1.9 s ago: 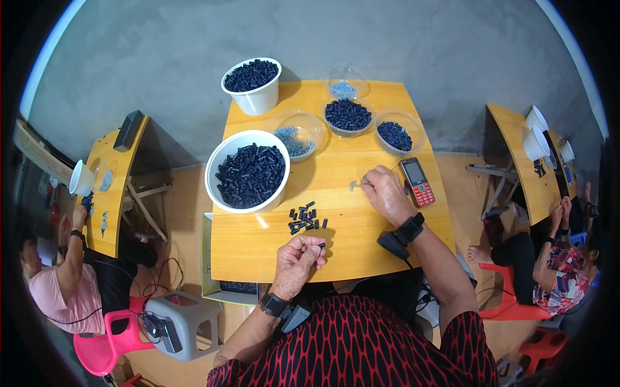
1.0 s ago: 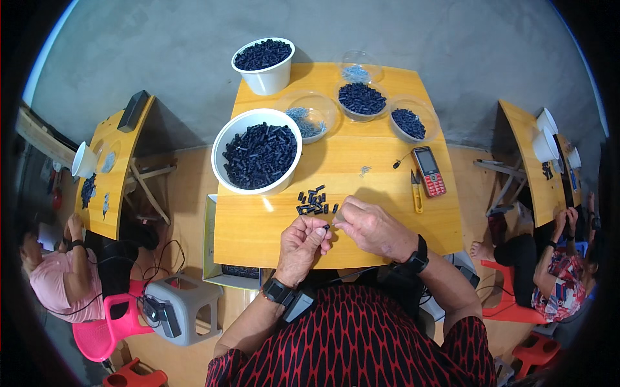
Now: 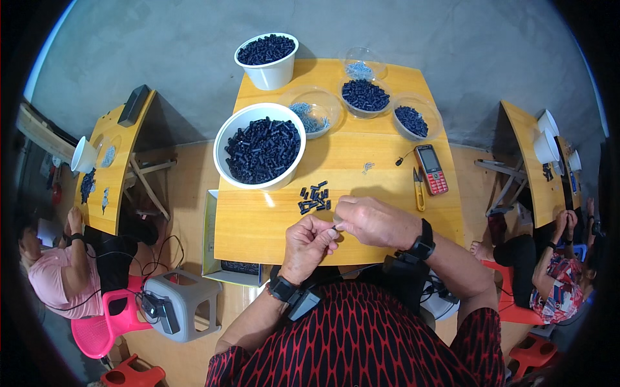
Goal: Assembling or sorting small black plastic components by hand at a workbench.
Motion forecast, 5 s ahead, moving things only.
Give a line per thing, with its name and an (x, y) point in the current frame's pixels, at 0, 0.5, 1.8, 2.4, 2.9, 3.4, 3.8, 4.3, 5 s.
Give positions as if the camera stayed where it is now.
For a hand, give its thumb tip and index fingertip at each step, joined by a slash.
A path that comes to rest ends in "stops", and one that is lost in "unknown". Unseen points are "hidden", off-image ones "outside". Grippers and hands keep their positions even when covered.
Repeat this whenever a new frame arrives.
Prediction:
small black plastic tube: (334, 228) (332, 227) (298, 221) (299, 217) (300, 217) (302, 218) (322, 223) (327, 222) (327, 224)
small black plastic insert: hidden hidden hidden hidden hidden (336, 185) (338, 204) (329, 216) (328, 218)
left hand: (334, 231)/(333, 229) (330, 229)/(328, 226) (299, 224)/(294, 222) (299, 221)/(294, 219) (300, 221)/(295, 219) (303, 222)/(299, 217) (321, 227)/(321, 222) stops
right hand: (343, 227)/(348, 222) (345, 229)/(347, 229) (333, 202)/(335, 200) (337, 200)/(333, 199) (334, 202)/(334, 199) (340, 189)/(340, 188) (349, 206)/(344, 202) (335, 214)/(331, 211) (333, 216)/(329, 214)

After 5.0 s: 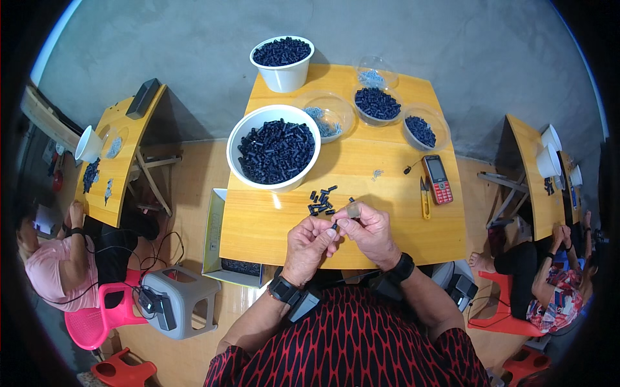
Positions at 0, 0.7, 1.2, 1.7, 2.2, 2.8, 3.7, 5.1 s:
small black plastic tube: (334, 227) (335, 228) (336, 226) (334, 226) (335, 226) (334, 228) (336, 225) (200, 220)
left hand: (333, 230)/(331, 228) (332, 230)/(332, 229) (333, 228)/(334, 226) (332, 229)/(330, 225) (334, 229)/(331, 227) (333, 230)/(332, 227) (333, 228)/(334, 225) (204, 221)/(203, 224)
right hand: (341, 220)/(338, 218) (344, 230)/(341, 225) (343, 221)/(339, 219) (348, 221)/(342, 220) (343, 220)/(342, 217) (342, 225)/(346, 224) (338, 238)/(344, 224) (359, 205)/(361, 199)

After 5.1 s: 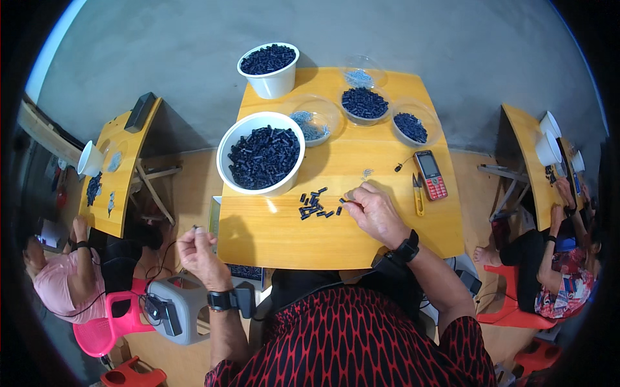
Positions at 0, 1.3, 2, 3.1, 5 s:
small black plastic tube: hidden (334, 245) (319, 230) (325, 230) (325, 233)
left hand: (200, 228)/(199, 232) (331, 247)/(329, 242) (320, 233)/(318, 228) (324, 232)/(323, 230) (324, 236)/(323, 235)
right hand: (350, 205)/(352, 200) (342, 246)/(345, 246) (366, 183)/(368, 184) (334, 230)/(337, 230) (333, 236)/(334, 230)

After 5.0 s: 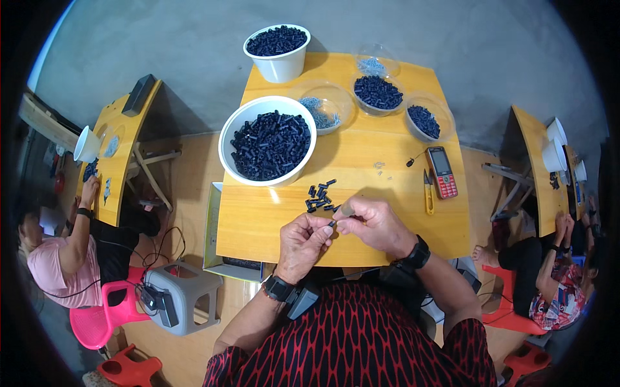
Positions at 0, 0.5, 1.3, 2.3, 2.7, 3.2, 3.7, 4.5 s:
small black plastic tube: (331, 223) (325, 217) (291, 208) (332, 220) stops
left hand: (330, 227)/(329, 226) (325, 219)/(323, 217) (292, 211)/(289, 209) (332, 223)/(332, 219) stops
right hand: (341, 228)/(342, 221) (340, 205)/(344, 206) (318, 194)/(325, 190) (359, 219)/(352, 216) (351, 212)/(348, 209) (345, 214)/(340, 210) (342, 218)/(340, 217) (340, 227)/(338, 217)

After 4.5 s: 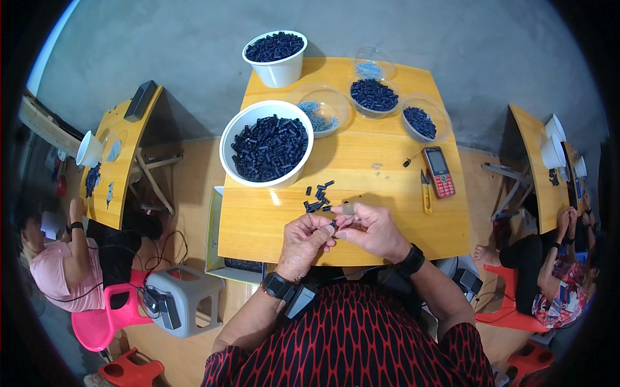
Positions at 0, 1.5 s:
small black plastic tube: (333, 224) (233, 220)
left hand: (331, 227)/(332, 225) (235, 223)/(233, 224)
right hand: (339, 230)/(337, 221) (350, 213)/(355, 205)

